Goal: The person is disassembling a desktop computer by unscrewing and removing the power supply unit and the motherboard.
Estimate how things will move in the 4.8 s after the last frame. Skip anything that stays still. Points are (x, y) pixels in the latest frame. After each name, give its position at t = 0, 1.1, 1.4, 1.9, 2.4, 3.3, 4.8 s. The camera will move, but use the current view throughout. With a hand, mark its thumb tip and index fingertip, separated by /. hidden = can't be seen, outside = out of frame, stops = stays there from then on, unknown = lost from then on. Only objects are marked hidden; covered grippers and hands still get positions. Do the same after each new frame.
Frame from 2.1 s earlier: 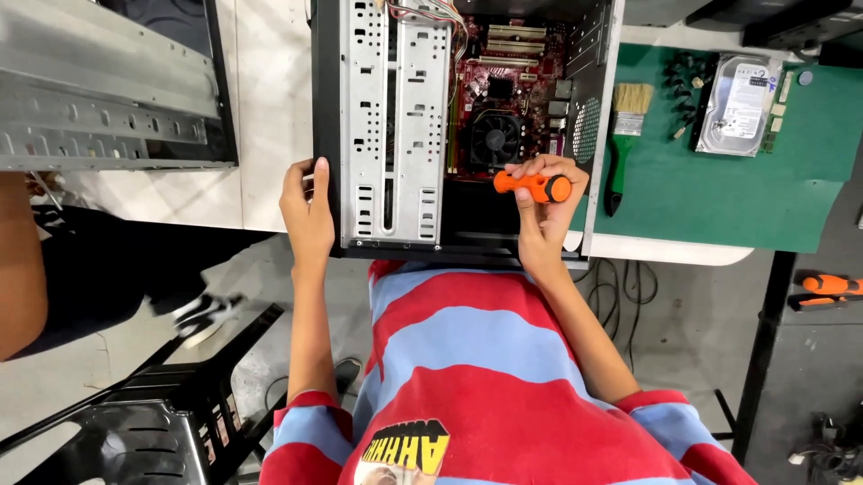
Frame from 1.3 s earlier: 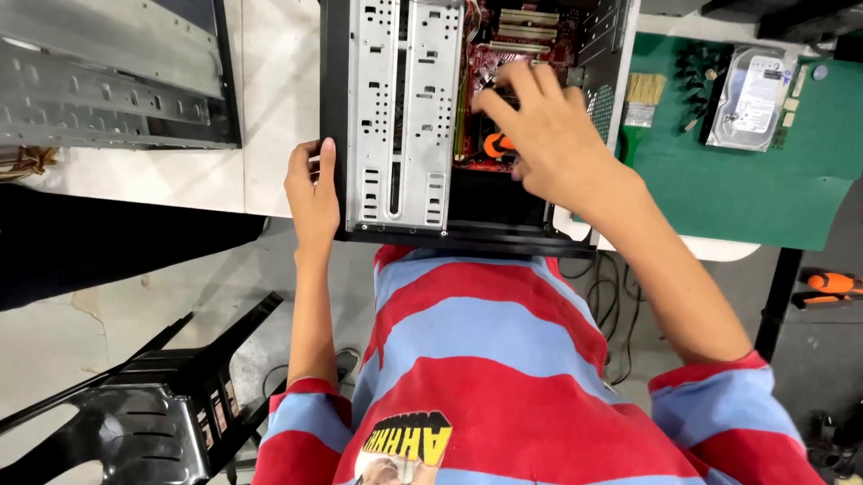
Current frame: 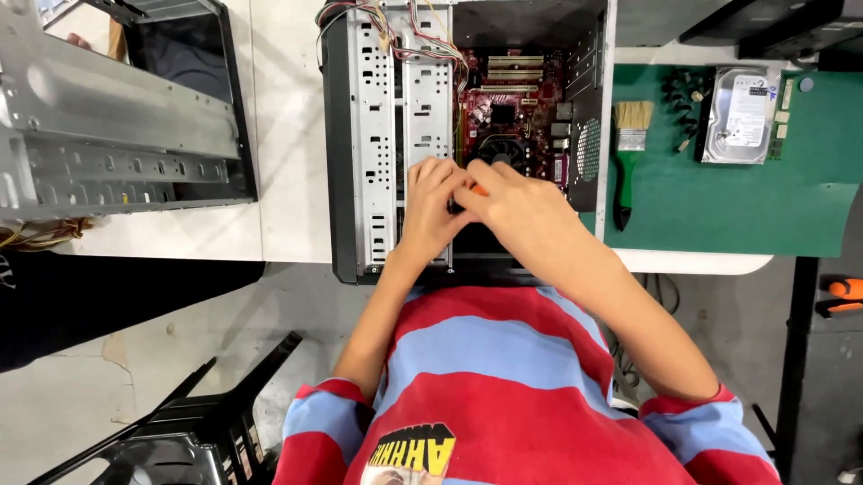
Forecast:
orange-handled screwdriver: (479, 191) (480, 211) (480, 197) hidden hidden (507, 195) (499, 193)
left hand: (493, 207)/(471, 191) (491, 218)/(481, 180) (485, 211)/(472, 187) (481, 208)/(484, 181) (479, 198)/(478, 179) (489, 214)/(496, 161) (496, 198)/(497, 185)
right hand: (471, 211)/(472, 206) (482, 217)/(487, 212) (473, 209)/(479, 212) (490, 209)/(480, 219) (519, 205)/(477, 207) (505, 207)/(503, 199) (500, 202)/(501, 194)

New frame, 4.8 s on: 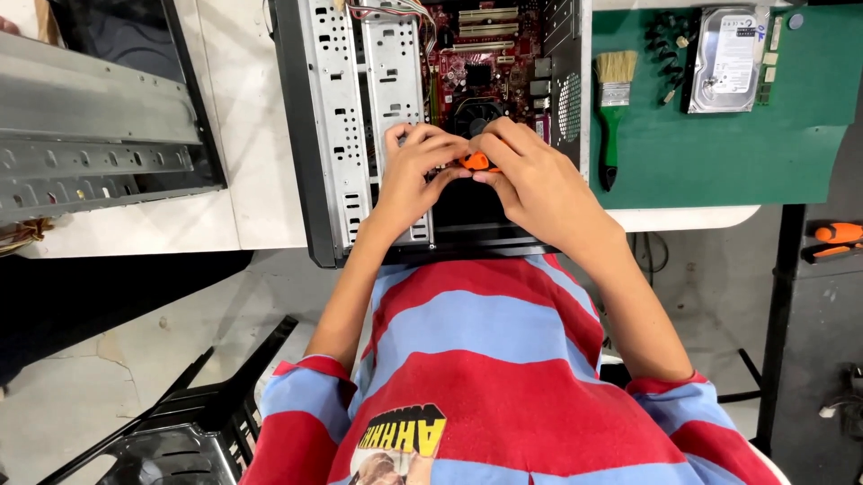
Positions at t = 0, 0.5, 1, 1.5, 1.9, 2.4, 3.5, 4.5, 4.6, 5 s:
orange-handled screwdriver: (476, 162) (476, 163) (478, 161) (475, 159) (457, 169) (456, 167) (471, 162) stops
left hand: (474, 167)/(474, 153) (471, 171)/(479, 159) (475, 174)/(473, 165) stops
right hand: (476, 171)/(478, 163) (470, 174)/(473, 161) (486, 216)/(458, 163) (478, 207)/(460, 170) (497, 163)/(470, 186) (497, 168)/(466, 179) (474, 171)/(478, 164) stops

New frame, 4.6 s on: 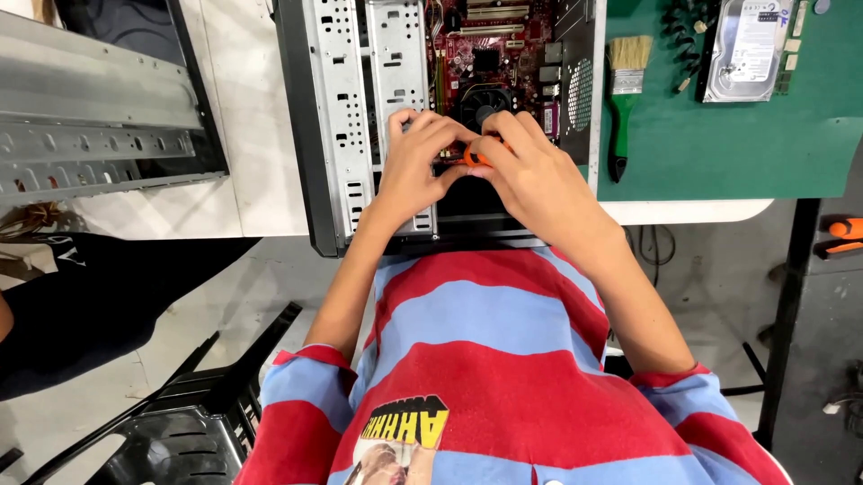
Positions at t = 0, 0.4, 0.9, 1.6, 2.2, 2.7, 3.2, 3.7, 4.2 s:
orange-handled screwdriver: (473, 156) (475, 155) (468, 152) (485, 144) (469, 157) (475, 152) (476, 153) (475, 155) (456, 152)
right hand: (478, 164)/(482, 154) (479, 163)/(483, 155) (494, 151)/(480, 161) (495, 158)/(468, 163) (474, 164)/(473, 154) (485, 154)/(476, 152) (480, 156)/(475, 151) (482, 158)/(475, 152) (475, 151)/(462, 150)

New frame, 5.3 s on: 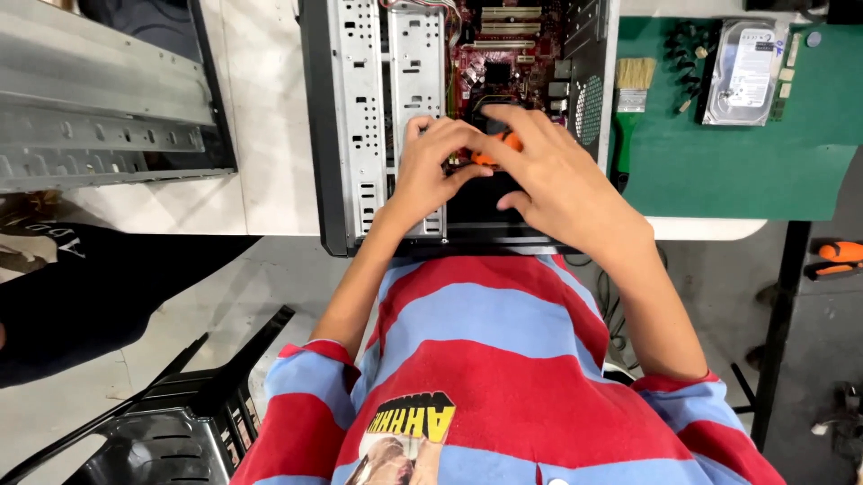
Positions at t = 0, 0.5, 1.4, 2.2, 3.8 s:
orange-handled screwdriver: (494, 150) (472, 161) (516, 169) (564, 206) (560, 205)
left hand: (494, 170)/(487, 151) (502, 179)/(484, 146) (494, 156)/(493, 135) (468, 168)/(470, 172) (436, 168)/(405, 160)
right hand: (500, 203)/(478, 150) (518, 169)/(493, 178) (563, 176)/(518, 172) (602, 224)/(592, 202) (584, 217)/(573, 202)

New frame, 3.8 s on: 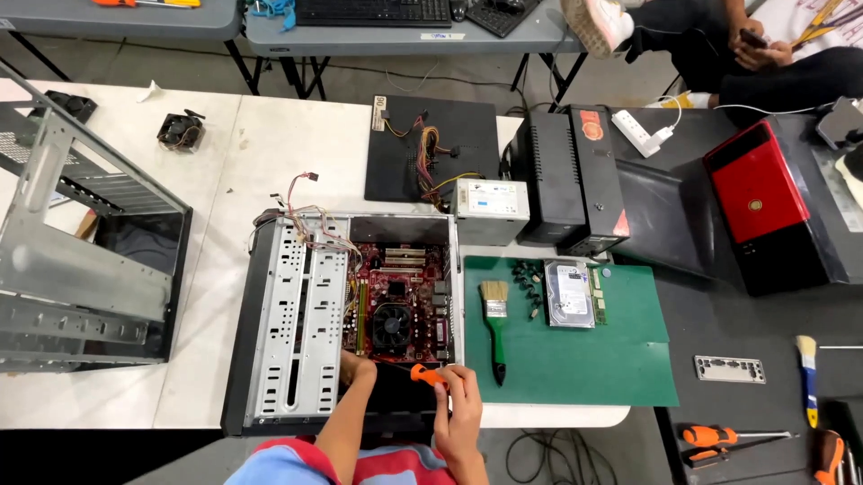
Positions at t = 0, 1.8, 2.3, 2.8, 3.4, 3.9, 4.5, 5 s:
orange-handled screwdriver: (426, 375) hidden hidden outside (540, 417) (514, 397) (512, 395) (511, 388)
left hand: (358, 358)/(332, 351) (543, 318)/(542, 317) (541, 319)/(539, 317) (568, 320)/(575, 307) (362, 343)/(364, 334) (405, 347)/(420, 305) (381, 341)/(414, 311) (380, 342)/(408, 308)

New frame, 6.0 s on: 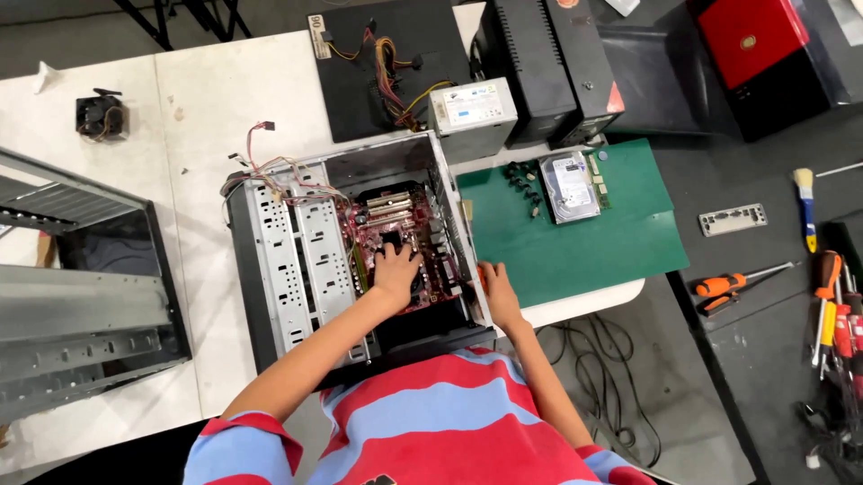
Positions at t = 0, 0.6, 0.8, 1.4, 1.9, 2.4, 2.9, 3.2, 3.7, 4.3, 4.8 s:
red motherboard with fan: (399, 251) (400, 252) (397, 248) (404, 248) (402, 249) (403, 251) (401, 242) (407, 246) (441, 224) (640, 362) (600, 358)
open black computer case: (357, 261) (357, 261) (357, 261) (355, 260) (358, 263) (353, 265) (352, 264) (351, 265) (353, 263) (329, 262) (313, 238)
bundle of coloured case wires: (286, 186) (286, 186) (286, 186) (286, 186) (276, 175) (260, 195) (257, 197) (253, 197) (251, 191) (242, 184) (251, 167)
left hand: (392, 294)/(418, 258) (392, 306)/(417, 264) (396, 305)/(419, 261) (348, 234)/(346, 219) (341, 194)/(332, 175) (316, 187)/(299, 193) (313, 184)/(294, 191) (312, 186)/(294, 192) (314, 182)/(296, 188) (291, 186)/(284, 192) (431, 237)/(424, 221)
right hand: (468, 282)/(478, 265) (509, 253)/(511, 239) (439, 245)/(419, 223) (411, 302)/(372, 271) (424, 305)/(377, 278) (419, 302)/(374, 283) (404, 294)/(367, 276) (392, 292)/(383, 271) (423, 283)/(420, 267) (653, 439)/(610, 324) (608, 418)/(570, 332)

